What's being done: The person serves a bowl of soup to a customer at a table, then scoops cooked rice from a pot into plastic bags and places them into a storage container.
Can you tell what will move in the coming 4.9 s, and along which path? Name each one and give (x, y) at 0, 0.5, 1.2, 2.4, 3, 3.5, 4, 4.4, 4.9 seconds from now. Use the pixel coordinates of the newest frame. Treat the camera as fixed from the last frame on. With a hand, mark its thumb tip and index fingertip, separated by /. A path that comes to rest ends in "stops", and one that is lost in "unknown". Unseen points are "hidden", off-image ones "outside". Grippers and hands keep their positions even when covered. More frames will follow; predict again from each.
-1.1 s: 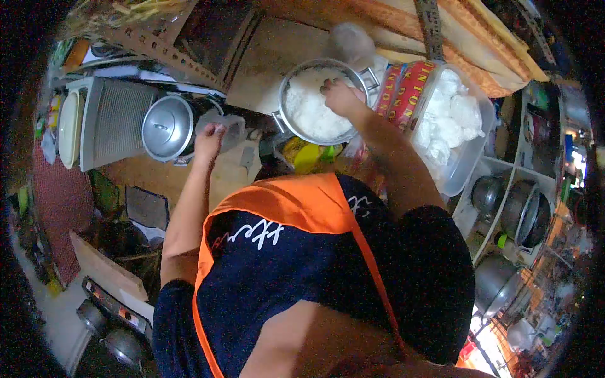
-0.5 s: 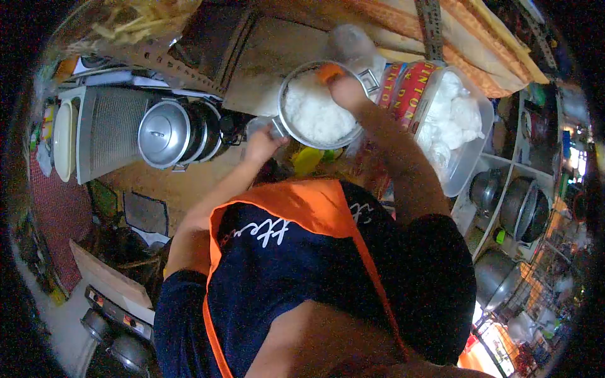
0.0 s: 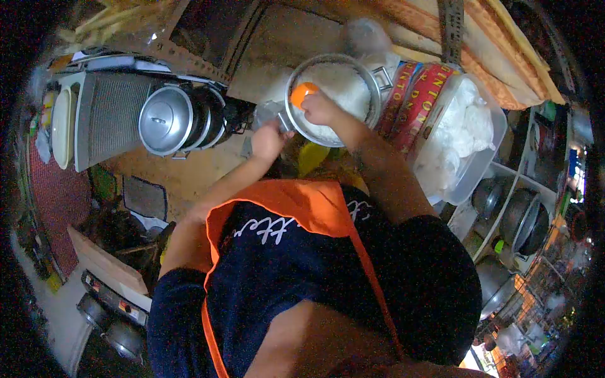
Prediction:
orange rice scoop: (303, 94) (303, 109) (355, 101) (363, 108) (360, 103) (363, 108) (366, 113) stops
clear plastic rice bag: (268, 115) (269, 116) (280, 94) (350, 126) (330, 111) (397, 109) (402, 174) (390, 140) (445, 75)
left hand: (293, 135)/(280, 127) (294, 135)/(280, 124) (284, 74)/(279, 65) (355, 67)/(364, 75) (336, 70)/(338, 73) (396, 140)/(409, 120) (412, 129)/(413, 124) (390, 134)/(393, 132) (416, 65)/(419, 62)
right hand: (308, 114)/(309, 112) (306, 125)/(309, 122) (376, 110)/(376, 112) (349, 83)/(354, 81) (354, 118)/(356, 107) (378, 115)/(382, 108) (459, 114)/(475, 112) (405, 152)/(417, 143) (408, 96)/(401, 85)

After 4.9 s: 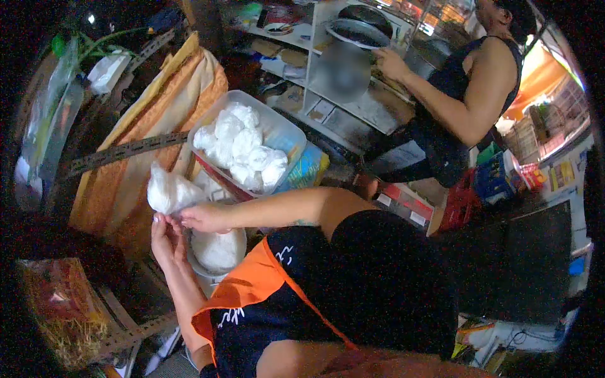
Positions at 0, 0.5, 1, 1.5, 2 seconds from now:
clear plastic rice bag: (170, 192) (186, 242) (156, 276) (194, 288) (214, 134)
left hand: (163, 217)/(164, 211) (171, 247)/(168, 246) (157, 271)/(155, 270) (178, 274)/(175, 273) (208, 161)/(193, 153)
right hand: (183, 222)/(179, 223) (165, 241)/(165, 238) (167, 273)/(166, 269) (175, 272)/(173, 270) (232, 143)/(227, 121)

